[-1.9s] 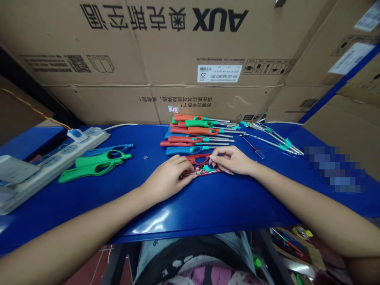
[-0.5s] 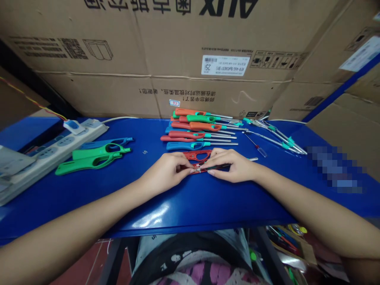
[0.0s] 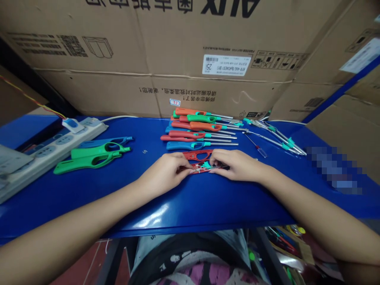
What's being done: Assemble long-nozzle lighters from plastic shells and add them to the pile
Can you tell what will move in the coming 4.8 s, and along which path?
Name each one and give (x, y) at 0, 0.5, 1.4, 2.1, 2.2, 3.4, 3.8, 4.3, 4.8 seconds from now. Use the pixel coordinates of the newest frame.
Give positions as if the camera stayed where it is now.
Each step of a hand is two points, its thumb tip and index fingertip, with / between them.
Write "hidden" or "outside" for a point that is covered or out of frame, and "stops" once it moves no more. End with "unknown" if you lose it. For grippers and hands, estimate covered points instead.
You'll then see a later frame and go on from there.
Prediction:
red shell cover half: (197, 155) (197, 155) (197, 155) (197, 155) (192, 156) (200, 168) (200, 169) (200, 164) (199, 161)
left hand: (192, 170)/(195, 172) (193, 171)/(194, 172) (195, 174)/(197, 167) (195, 174)/(208, 173) (194, 174)/(208, 173) (192, 177)/(193, 170) (192, 177)/(195, 170) (192, 171)/(194, 164) (192, 168)/(191, 166)
right hand: (212, 172)/(214, 167) (215, 171)/(214, 172) (218, 168)/(212, 170) (217, 159)/(206, 159) (216, 157)/(207, 158) (214, 174)/(206, 164) (214, 175)/(208, 166) (215, 170)/(209, 163) (211, 164)/(212, 160)

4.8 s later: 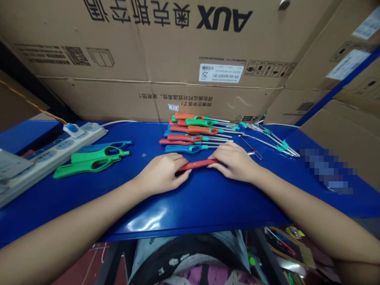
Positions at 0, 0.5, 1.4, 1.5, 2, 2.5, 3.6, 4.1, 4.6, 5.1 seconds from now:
red long-nozzle lighter body: (199, 165) (196, 168) (197, 168) (197, 165) (190, 159) (191, 161) (194, 170) (209, 170) (211, 173) (205, 177)
red shell cover half: (197, 164) (191, 169) (195, 168) (195, 165) (188, 158) (189, 161) (192, 171) (203, 170) (205, 173) (201, 177)
small screwdriver with clear red handle: (254, 150) (254, 150) (254, 150) (254, 150) (254, 150) (254, 150) (254, 150) (251, 142) (248, 134) (163, 151)
teal nozzle collar: hidden hidden hidden hidden (226, 148) (215, 155) (211, 165) (226, 166) (228, 168) hidden
left hand: (190, 170)/(189, 169) (196, 163)/(189, 180) (194, 174)/(193, 167) (192, 172)/(191, 165) (184, 165)/(185, 158) (187, 167)/(187, 160) (193, 175)/(196, 171) (189, 176)/(193, 166) (191, 179)/(197, 171) (194, 185)/(199, 177)
right hand: (209, 166)/(209, 163) (212, 163)/(205, 160) (206, 167)/(207, 164) (208, 164)/(209, 160) (219, 153)/(217, 147) (217, 156)/(213, 154) (210, 167)/(213, 168) (236, 156)/(236, 154) (245, 137)/(247, 137) (170, 149)/(172, 148)

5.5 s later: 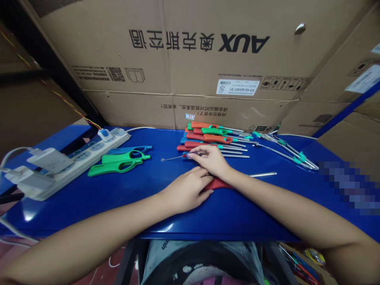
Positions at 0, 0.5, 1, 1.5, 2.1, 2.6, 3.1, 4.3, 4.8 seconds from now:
red long-nozzle lighter body: (220, 183) (228, 180) (228, 180) (228, 180) (228, 180) (228, 180) (228, 180) (224, 181) (225, 184)
small screwdriver with clear red handle: (183, 157) (209, 143) (229, 149) (228, 149) (227, 151) (230, 149) (232, 149) (240, 160) (234, 165)
left hand: (212, 191)/(217, 184) (215, 172)/(216, 164) (200, 153)/(207, 154) (199, 152)/(204, 154) (206, 156)/(204, 157) (214, 165)/(210, 162) (214, 164)/(210, 162) (212, 191)/(219, 173) (220, 194)/(223, 182)
right hand: (187, 156)/(189, 155) (216, 142)/(216, 143) (234, 144)/(232, 145) (233, 144)/(232, 145) (232, 146)/(230, 147) (240, 138)/(233, 142) (241, 138)/(235, 140) (231, 162)/(231, 141) (226, 167)/(226, 147)

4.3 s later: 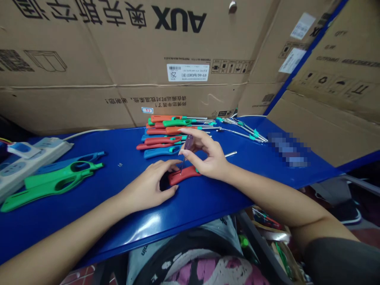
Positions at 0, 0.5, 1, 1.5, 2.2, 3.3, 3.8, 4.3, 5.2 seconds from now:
red long-nozzle lighter body: (190, 172) (192, 174) (193, 173) (190, 175) (185, 179) (191, 176) (191, 175) (188, 178) (186, 180)
red shell cover half: (185, 173) (189, 176) (188, 176) (188, 177) (183, 181) (189, 177) (189, 177) (186, 179) (184, 181)
small screwdriver with clear red handle: (186, 150) (183, 156) (179, 160) (182, 162) (181, 171) (177, 166) (178, 170) (175, 169) hidden
left hand: (177, 186)/(182, 166) (185, 187)/(187, 173) (185, 186)/(186, 177) (186, 186)/(185, 181) (185, 186)/(187, 182) (185, 187)/(185, 184) (185, 186)/(187, 182) stops
right hand: (184, 154)/(179, 132) (180, 159)/(175, 139) (179, 166)/(168, 146) (179, 165)/(166, 152) (178, 178)/(177, 172) (179, 166)/(169, 164) (177, 172)/(173, 167) (180, 173)/(163, 165) (178, 176)/(164, 169)

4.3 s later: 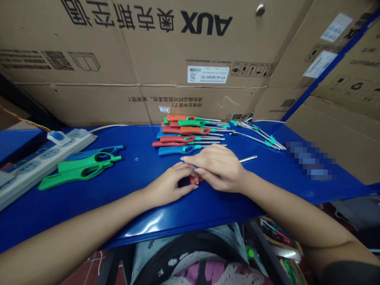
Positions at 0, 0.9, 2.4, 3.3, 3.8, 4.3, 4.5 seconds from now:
red long-nozzle lighter body: (199, 178) (197, 180) (197, 178) (190, 118) (191, 115) stops
red shell cover half: (198, 179) (195, 181) (195, 179) (185, 118) (186, 116) stops
small screwdriver with clear red handle: (194, 167) hidden hidden (250, 122) (247, 124) stops
left hand: (197, 185)/(199, 183) (197, 186)/(199, 182) (195, 183)/(198, 177) (172, 124)/(180, 116) (177, 116)/(180, 114) (177, 116)/(177, 114) (175, 116)/(177, 114)
right hand: (197, 172)/(182, 162) (195, 174)/(183, 166) (196, 171)/(186, 170) (245, 119)/(244, 119) (241, 121)/(239, 123) stops

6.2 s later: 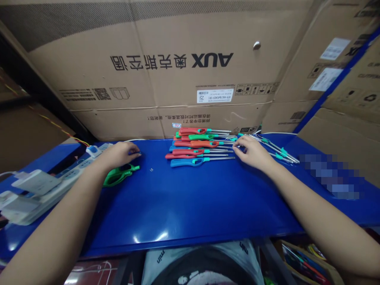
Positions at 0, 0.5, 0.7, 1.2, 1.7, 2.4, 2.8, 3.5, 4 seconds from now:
blue shell half: (123, 158) (187, 188) (196, 191) (198, 190) (205, 177) (210, 170) (215, 170) (210, 184) (210, 182)
blue shell half: (122, 160) (186, 190) (194, 194) (197, 192) (204, 179) (206, 173) (202, 173) (204, 170) (206, 170)
left hand: (141, 154)/(138, 155) (209, 204)/(214, 199) (218, 215)/(223, 211) (189, 197)/(198, 181) (198, 185)/(199, 174) (196, 179)/(197, 168) (195, 179)/(197, 174) (192, 179)/(194, 171) (199, 191)/(201, 185)
right hand: (234, 148)/(234, 150) (216, 172)/(209, 170) (211, 178)/(204, 176) (216, 171)/(210, 173) (216, 186)/(218, 180) (220, 168)/(222, 170) (225, 166)/(227, 171) (221, 180)/(228, 180) (235, 146)/(236, 148)

